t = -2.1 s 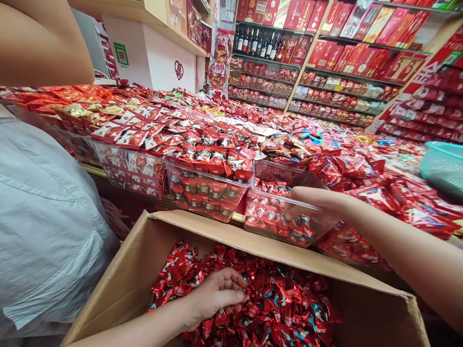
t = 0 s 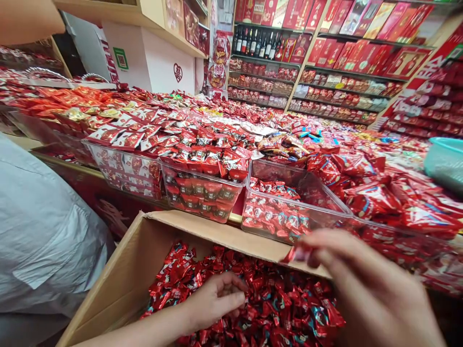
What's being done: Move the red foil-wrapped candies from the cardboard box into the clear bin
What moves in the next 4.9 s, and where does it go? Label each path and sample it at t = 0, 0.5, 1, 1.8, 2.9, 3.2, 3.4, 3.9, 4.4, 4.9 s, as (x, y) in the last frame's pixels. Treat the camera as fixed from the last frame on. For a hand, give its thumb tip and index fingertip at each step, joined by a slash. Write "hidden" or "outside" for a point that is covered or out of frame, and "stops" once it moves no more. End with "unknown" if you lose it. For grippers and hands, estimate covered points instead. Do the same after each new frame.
red foil candy: (295, 254) (256, 168) hidden hidden hidden hidden hidden hidden hidden hidden
red foil candy: hidden hidden hidden (254, 302) (309, 214) (274, 175) hidden hidden hidden hidden
left hand: (247, 297)/(247, 297) (233, 328)/(233, 328) unknown
right hand: (310, 256)/(298, 247) (259, 178)/(259, 181) (261, 189)/(259, 187) (248, 311)/(245, 286) (315, 226)/(303, 211) (280, 180)/(275, 180) (271, 183)/(266, 184) (272, 189)/(269, 191) (275, 170)/(272, 170) (260, 305)/(252, 298)

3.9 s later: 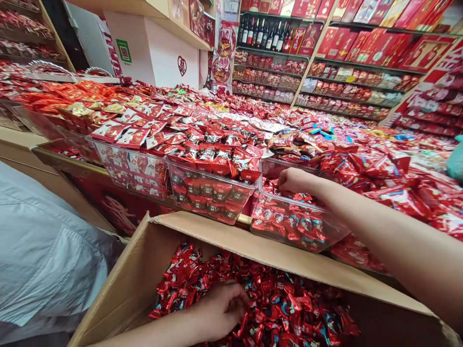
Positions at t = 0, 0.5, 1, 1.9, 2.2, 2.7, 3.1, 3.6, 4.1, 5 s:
red foil candy: hidden hidden hidden (262, 299) (259, 305) (310, 252) (264, 185) hidden hidden hidden
red foil candy: hidden hidden hidden hidden hidden hidden (249, 299) (252, 300) (256, 285) (259, 319)
left hand: (242, 310)/(249, 307) (226, 278)/(233, 271) (233, 272)/(234, 270) (262, 304)/(260, 294) (257, 312)/(252, 297) (241, 315)/(251, 283) (252, 325)/(250, 285) (256, 322)/(253, 284) (256, 306)/(248, 280) (265, 333)/(260, 293)
right hand: (282, 189)/(279, 191) (291, 170)/(287, 169) (272, 312)/(263, 303) (268, 309)/(267, 288) (262, 315)/(258, 300) (327, 262)/(326, 240) (266, 199)/(264, 196) (265, 202)/(263, 201) (278, 291)/(272, 277) (265, 329)/(269, 334)

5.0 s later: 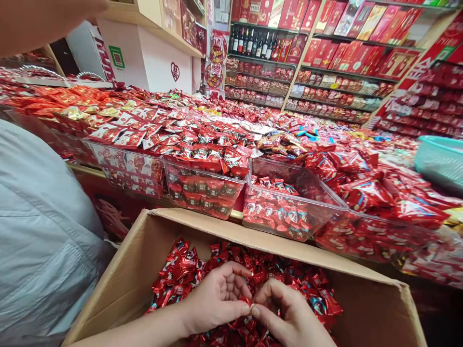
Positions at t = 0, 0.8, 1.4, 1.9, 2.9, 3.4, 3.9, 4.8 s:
red foil candy: (249, 301) (257, 183) hidden hidden hidden hidden hidden hidden
left hand: (254, 311)/(250, 279) (242, 296)/(241, 288) (241, 301)/(243, 293) (239, 303)/(243, 298) (236, 316)/(244, 311) (235, 321)/(244, 317) (231, 340)/(240, 332) (241, 275)/(240, 294)
right hand: (254, 309)/(258, 314) (260, 197)/(257, 190) (252, 211)/(254, 212) (254, 212)/(254, 213) (253, 206)/(251, 208) (256, 207)/(260, 207) (256, 213)/(258, 215) (273, 289)/(256, 275)

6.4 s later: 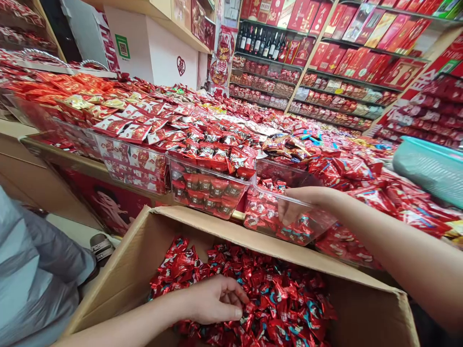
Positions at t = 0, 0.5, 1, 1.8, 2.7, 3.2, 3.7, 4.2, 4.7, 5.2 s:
red foil candy: hidden hidden hidden (248, 301) (266, 185) hidden hidden hidden hidden hidden
left hand: (242, 320)/(249, 309) (241, 319)/(247, 311) (210, 256)/(211, 251) (254, 293)/(251, 272) (238, 278)/(236, 274) (239, 288)/(239, 282) (215, 263)/(218, 259) (196, 266)/(201, 253) (199, 280)/(209, 266) (258, 313)/(263, 308)
right hand: (283, 224)/(284, 224) (278, 219)/(287, 220) (298, 235)/(299, 234) (251, 302)/(252, 302) (270, 213)/(274, 206) (267, 221)/(264, 215) (264, 215)/(272, 217) (289, 202)/(287, 201) (273, 304)/(264, 300) (258, 306)/(249, 277)

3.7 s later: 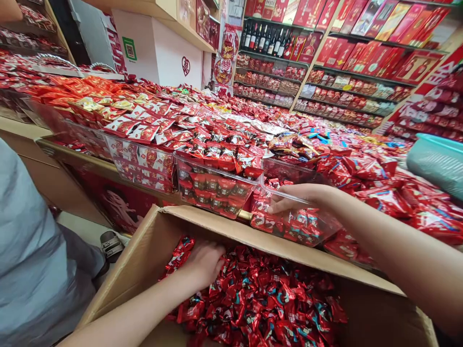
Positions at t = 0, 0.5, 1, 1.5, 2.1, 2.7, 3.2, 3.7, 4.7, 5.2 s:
red foil candy: hidden hidden hidden (259, 292) (276, 299) (292, 189) hidden hidden hidden hidden
left hand: (221, 262)/(225, 258) (203, 264)/(207, 252) (206, 279)/(215, 265) (267, 313)/(271, 308) (261, 332)/(268, 295) (243, 324)/(255, 301) (241, 329)/(253, 304) (236, 331)/(247, 307) (217, 268)/(225, 263) (227, 268)/(231, 261)
right hand: (271, 215)/(279, 217) (298, 202)/(296, 201) (282, 305)/(273, 300) (266, 306)/(257, 277) (281, 299)/(277, 293) (288, 209)/(296, 207) (286, 220)/(288, 219) (282, 215)/(289, 219) (282, 300)/(272, 292) (264, 302)/(255, 291)

